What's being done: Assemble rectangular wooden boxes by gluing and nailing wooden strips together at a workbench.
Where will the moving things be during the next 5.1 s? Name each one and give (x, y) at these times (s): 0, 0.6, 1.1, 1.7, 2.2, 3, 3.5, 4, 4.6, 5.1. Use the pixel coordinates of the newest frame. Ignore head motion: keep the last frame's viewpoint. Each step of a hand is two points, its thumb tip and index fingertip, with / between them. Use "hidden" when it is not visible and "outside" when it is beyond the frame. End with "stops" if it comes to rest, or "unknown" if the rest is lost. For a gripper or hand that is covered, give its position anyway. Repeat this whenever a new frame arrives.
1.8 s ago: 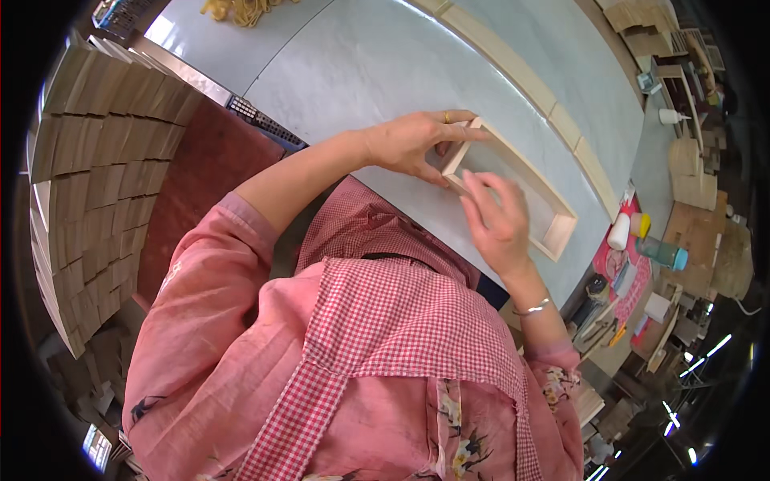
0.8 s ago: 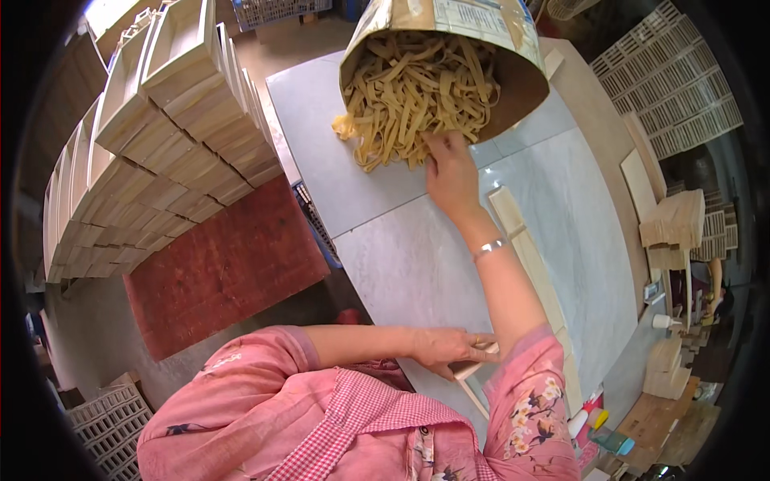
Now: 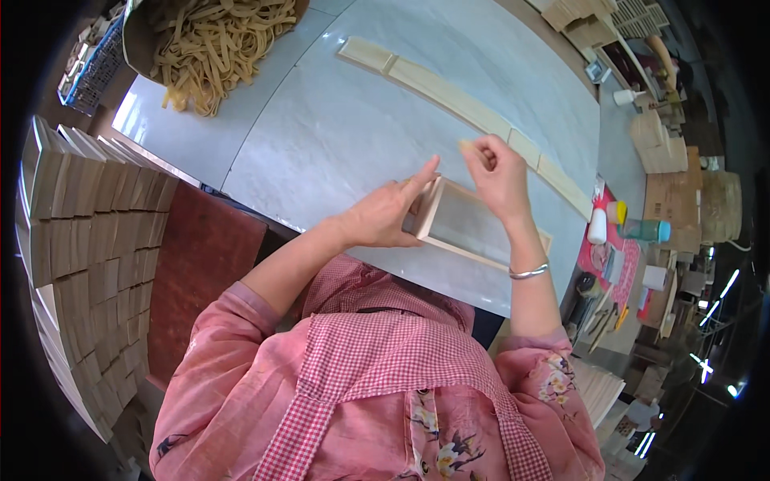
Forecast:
rectangular wooden box frame: (481, 226) (486, 230) (487, 230) (478, 226) (481, 227) (495, 236) stops
tan rubber band: (467, 148) (449, 168) (439, 222) (393, 210) (401, 209) hidden hidden hidden hidden hidden
left hand: (412, 242)/(434, 162) (406, 241)/(429, 174) (407, 235)/(426, 176) (395, 241)/(417, 177) (402, 241)/(424, 174) (394, 226)/(390, 221) (365, 187)/(357, 159) (316, 160)/(345, 189) (294, 187)/(327, 179) unknown
right hand: (473, 161)/(474, 163) (436, 222)/(443, 219) (453, 280)/(453, 270) (534, 250)/(538, 228) (507, 230)/(523, 205) (464, 227)/(480, 201) (474, 220)/(502, 199) (526, 279)/(539, 275) (525, 285)/(540, 278) (524, 285)/(538, 279)

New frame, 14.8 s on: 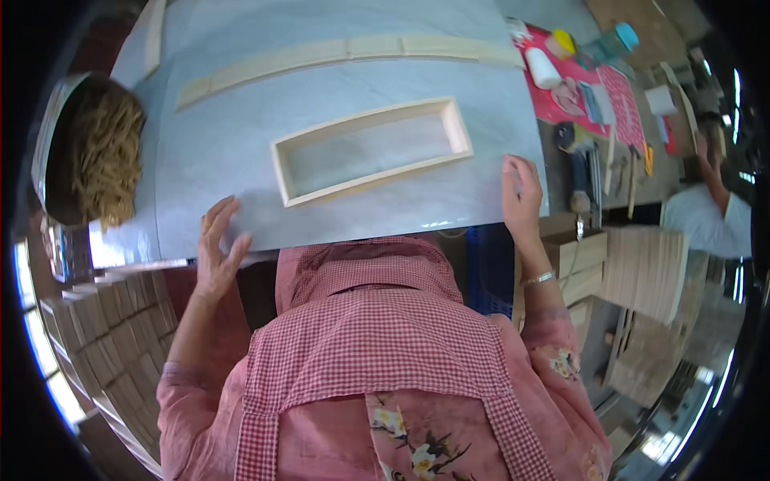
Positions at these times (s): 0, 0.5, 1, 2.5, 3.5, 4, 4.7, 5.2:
white glue bottle with red nozzle: (540, 66) (540, 66) (540, 66) (540, 66) (457, 49) (404, 103) (437, 122) (387, 130)
crumpled pink rag: (568, 95) (568, 95) (568, 95) (568, 95) (568, 95) (551, 88) (505, 78) (562, 80)
left hand: (248, 238)/(239, 205) (286, 208)/(279, 186) (270, 200)/(273, 184) (277, 194)/(279, 164) (360, 76)/(357, 69) (404, 101)/(401, 92) (428, 146)/(417, 120) (401, 147)/(384, 122)
right hand: (499, 170)/(503, 159) (460, 157)/(459, 147) (445, 157)/(446, 147) (452, 119)/(454, 139) (439, 70)/(466, 46) (541, 87)/(550, 82) (488, 77)/(493, 76) (556, 76)/(570, 79)

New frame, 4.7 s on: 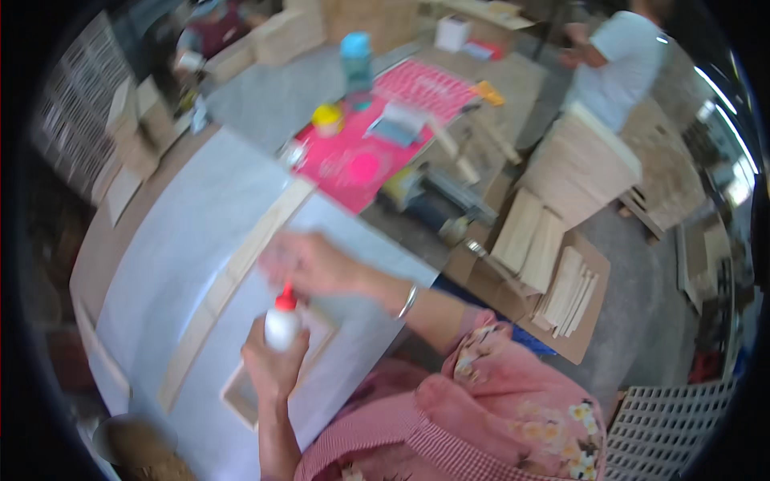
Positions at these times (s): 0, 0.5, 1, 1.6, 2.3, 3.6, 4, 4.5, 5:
white glue bottle with red nozzle: (283, 327) (261, 366) (272, 368) (267, 382) (258, 385) (228, 360) (245, 339) (289, 288) (326, 252)
crumpled pink rag: (282, 259) (360, 147) (356, 176) stops
left hand: (300, 338)/(280, 325) (278, 365)/(262, 349) (275, 363)/(277, 338) (341, 380)/(316, 365) (344, 378)/(319, 365) (344, 378)/(322, 367) (342, 378)/(322, 369) (340, 379)/(323, 374) (337, 380)/(322, 377)
right hand: (278, 263)/(284, 253) (353, 151)/(366, 135) (293, 379)/(282, 343) (277, 375)/(260, 340) (253, 367)/(249, 343) (225, 347)/(226, 323) (240, 323)/(245, 298) (288, 269)/(296, 247) (325, 233)/(336, 214)

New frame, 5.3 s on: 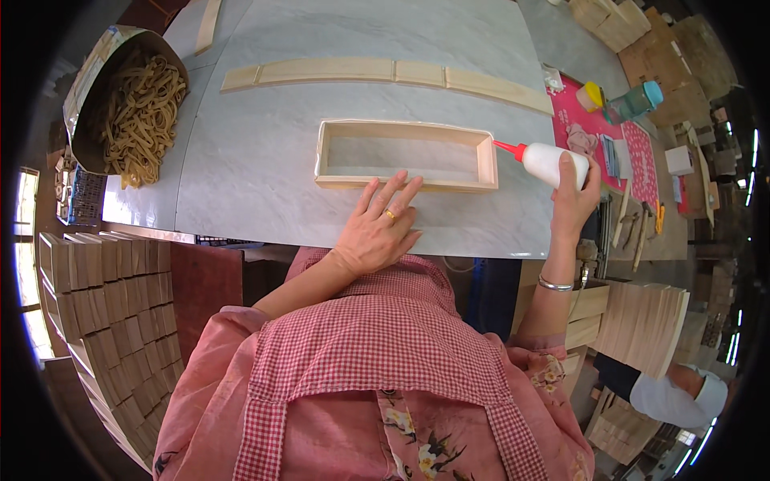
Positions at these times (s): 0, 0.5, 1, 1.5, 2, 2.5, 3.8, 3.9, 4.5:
white glue bottle with red nozzle: (552, 165) (559, 208) (411, 173) (442, 180) (528, 202) (554, 201) (565, 105) stops
right hand: (566, 157)/(575, 156) (576, 197)/(582, 193) (428, 163)/(444, 149) (451, 169)/(471, 155) (544, 192)/(556, 183) (569, 192)/(578, 187) (566, 130)/(572, 135) (570, 132)/(574, 136) (531, 365)/(528, 382)

